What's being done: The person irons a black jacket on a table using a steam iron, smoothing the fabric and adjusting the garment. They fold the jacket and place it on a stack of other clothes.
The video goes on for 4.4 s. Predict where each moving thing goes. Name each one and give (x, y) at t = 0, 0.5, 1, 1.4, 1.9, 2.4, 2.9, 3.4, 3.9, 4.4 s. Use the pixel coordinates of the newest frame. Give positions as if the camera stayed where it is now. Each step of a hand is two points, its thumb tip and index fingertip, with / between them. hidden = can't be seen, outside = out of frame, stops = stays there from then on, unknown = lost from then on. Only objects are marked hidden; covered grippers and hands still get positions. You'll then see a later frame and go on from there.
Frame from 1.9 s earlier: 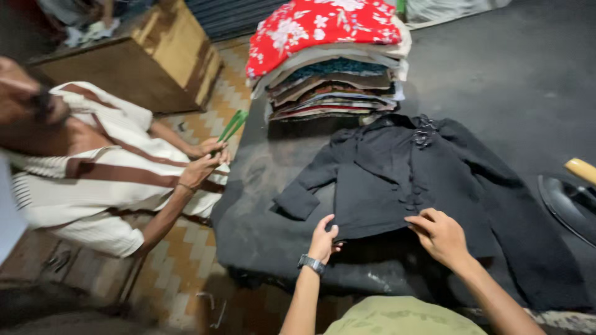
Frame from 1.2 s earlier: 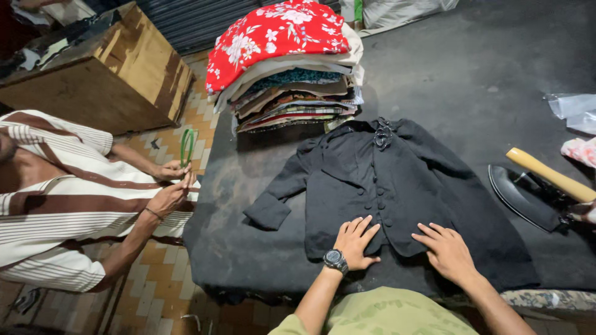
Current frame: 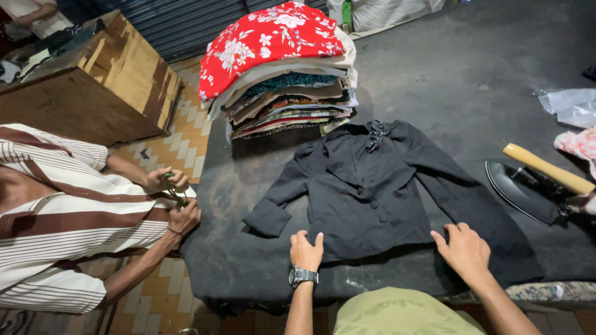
black jacket: (368, 194) (372, 190) (383, 218) (379, 218) (383, 214) (372, 207) (375, 207) (375, 211) (369, 220) (379, 220)
left hand: (321, 234)/(304, 232) (321, 236)/(314, 233) (323, 271)/(310, 262) (345, 201)/(342, 189) (339, 177)/(348, 171) (355, 169)/(357, 163) (380, 174)/(382, 165) (351, 179)/(361, 171) (342, 177)/(349, 173) (357, 173)/(353, 173)
right hand: (434, 231)/(446, 227) (432, 222)/(435, 220) (455, 258)/(466, 250) (398, 231)/(403, 214) (381, 191)/(389, 182) (387, 170)/(399, 166) (390, 163)/(389, 159) (381, 189)/(390, 184) (377, 185)/(388, 172) (382, 180)/(390, 166)

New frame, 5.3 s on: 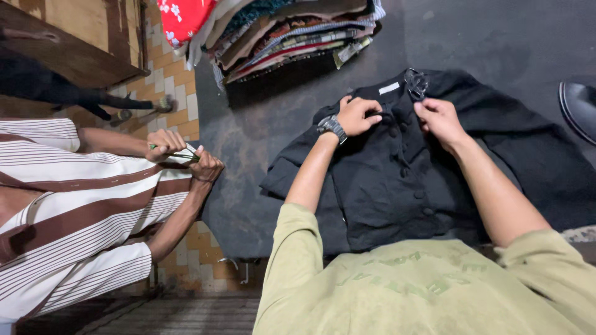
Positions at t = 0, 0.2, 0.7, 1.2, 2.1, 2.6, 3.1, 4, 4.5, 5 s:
black jacket: (405, 163) (404, 158) (410, 162) (418, 163) (409, 159) (409, 159) (409, 159) (409, 159) (409, 159) (426, 160)
steam iron with wooden handle: (579, 110) (579, 110) (579, 110) (579, 110) outside (481, 94) (408, 98) (438, 93) (555, 86) outside
left hand: (380, 120)/(380, 114) (376, 116)/(376, 110) (390, 114)/(390, 106) (397, 136)/(392, 120) (408, 171)/(393, 146) (422, 170)/(413, 147) (376, 117)/(370, 103) (299, 163)/(295, 151) (318, 208)/(306, 200) (355, 180)/(349, 169)
right hand: (410, 102)/(415, 116) (422, 115)/(426, 107) (421, 160)/(423, 146) (482, 176)/(495, 170) outside (479, 71)/(495, 57) (428, 77)/(441, 69) (432, 74)/(428, 59) unknown

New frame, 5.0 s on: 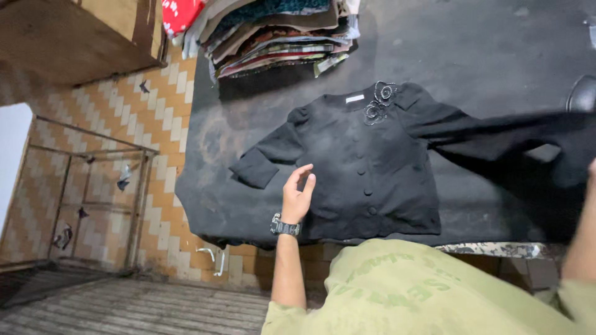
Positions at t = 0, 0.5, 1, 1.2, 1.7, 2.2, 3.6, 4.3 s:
left hand: (313, 176)/(311, 167) (267, 155)/(285, 151) (287, 138)/(285, 141) (285, 131)/(282, 133) (291, 133)/(282, 148) (291, 135)/(286, 151) (296, 153)/(277, 140) (295, 112)/(310, 93)
right hand: (581, 102)/(579, 102) (404, 95)/(401, 86) (415, 106)/(421, 91) (407, 138)/(416, 127) (396, 133)/(400, 121) (352, 132)/(357, 114) (373, 147)/(381, 126) (460, 133)/(424, 125)

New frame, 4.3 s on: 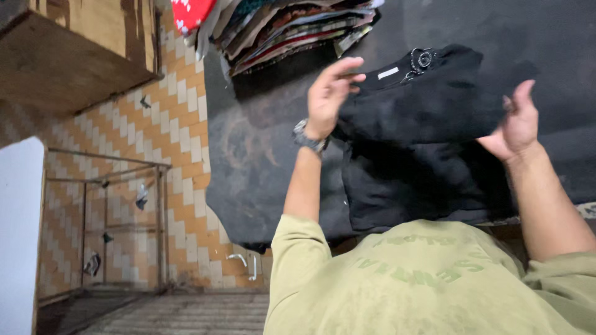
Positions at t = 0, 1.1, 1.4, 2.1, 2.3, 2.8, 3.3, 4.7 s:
black jacket: (419, 140) (419, 142) (419, 142) (417, 142) (420, 140) (408, 135) stops
steam iron with wooden handle: outside outside outside outside outside outside outside (457, 92)
left hand: (334, 94)/(345, 71) (332, 106)/(328, 106) (325, 98)/(323, 99) (389, 129)/(374, 101) (416, 99)/(411, 92) (392, 111)/(376, 89) (412, 89)/(398, 93) (354, 167)/(343, 163)
right hand: (527, 87)/(474, 87) (508, 92)/(521, 95) (543, 69)/(546, 68) (510, 88)/(521, 82) (465, 97)/(472, 91) (427, 129)/(427, 124) (423, 132)/(422, 126) (463, 93)/(473, 75)

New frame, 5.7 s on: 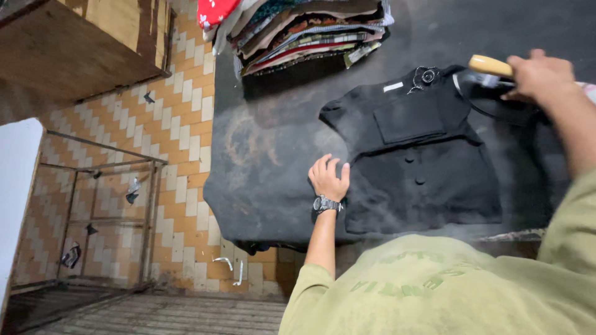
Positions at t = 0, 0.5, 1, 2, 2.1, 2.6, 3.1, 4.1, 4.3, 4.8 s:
black jacket: (412, 149) (412, 149) (406, 130) (407, 110) (403, 111) (377, 115) stops
steam iron with wooden handle: (498, 91) (582, 89) (582, 89) (570, 88) (573, 101) (409, 108) (470, 82) (356, 112) (397, 134) (541, 87)
left hand: (346, 164)/(338, 159) (341, 194)/(344, 175) (353, 154)/(350, 148) (342, 145)/(339, 145) (343, 142)/(339, 141) (351, 134)/(339, 132) (353, 145)/(339, 141) (349, 152)/(332, 145) (349, 153)/(333, 147) (353, 152)/(339, 147)
right hand: (494, 100)/(506, 66) (509, 169)/(478, 159) (464, 114)/(464, 108) (540, 112)/(556, 98) (539, 110)/(555, 96) (408, 104)/(416, 88) (467, 88)/(489, 58) (360, 122)/(361, 102) (400, 143)/(395, 127) (530, 91)/(561, 64)

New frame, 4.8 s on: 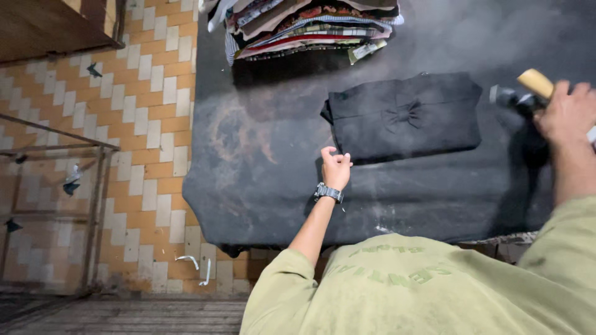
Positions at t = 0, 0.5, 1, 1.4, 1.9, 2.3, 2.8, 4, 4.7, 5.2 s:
black jacket: (405, 118) (406, 120) (417, 103) (414, 107) (409, 110) stops
steam iron with wooden handle: (535, 104) (557, 110) (557, 110) (557, 110) (493, 99) (451, 92) (462, 115) (407, 154) (541, 115) (541, 115)
left hand: (349, 152)/(334, 146) (385, 135)/(360, 121) (366, 144)/(378, 124) (377, 129)/(365, 107) (351, 166)/(344, 159) (354, 164)/(347, 158) (354, 163)/(348, 157) (340, 153)/(327, 143) (352, 156)/(335, 142) (353, 136)/(342, 143)
right hand: (520, 106)/(552, 85) (376, 87)/(375, 89) (462, 101)/(464, 94) (431, 113)/(447, 98) unknown

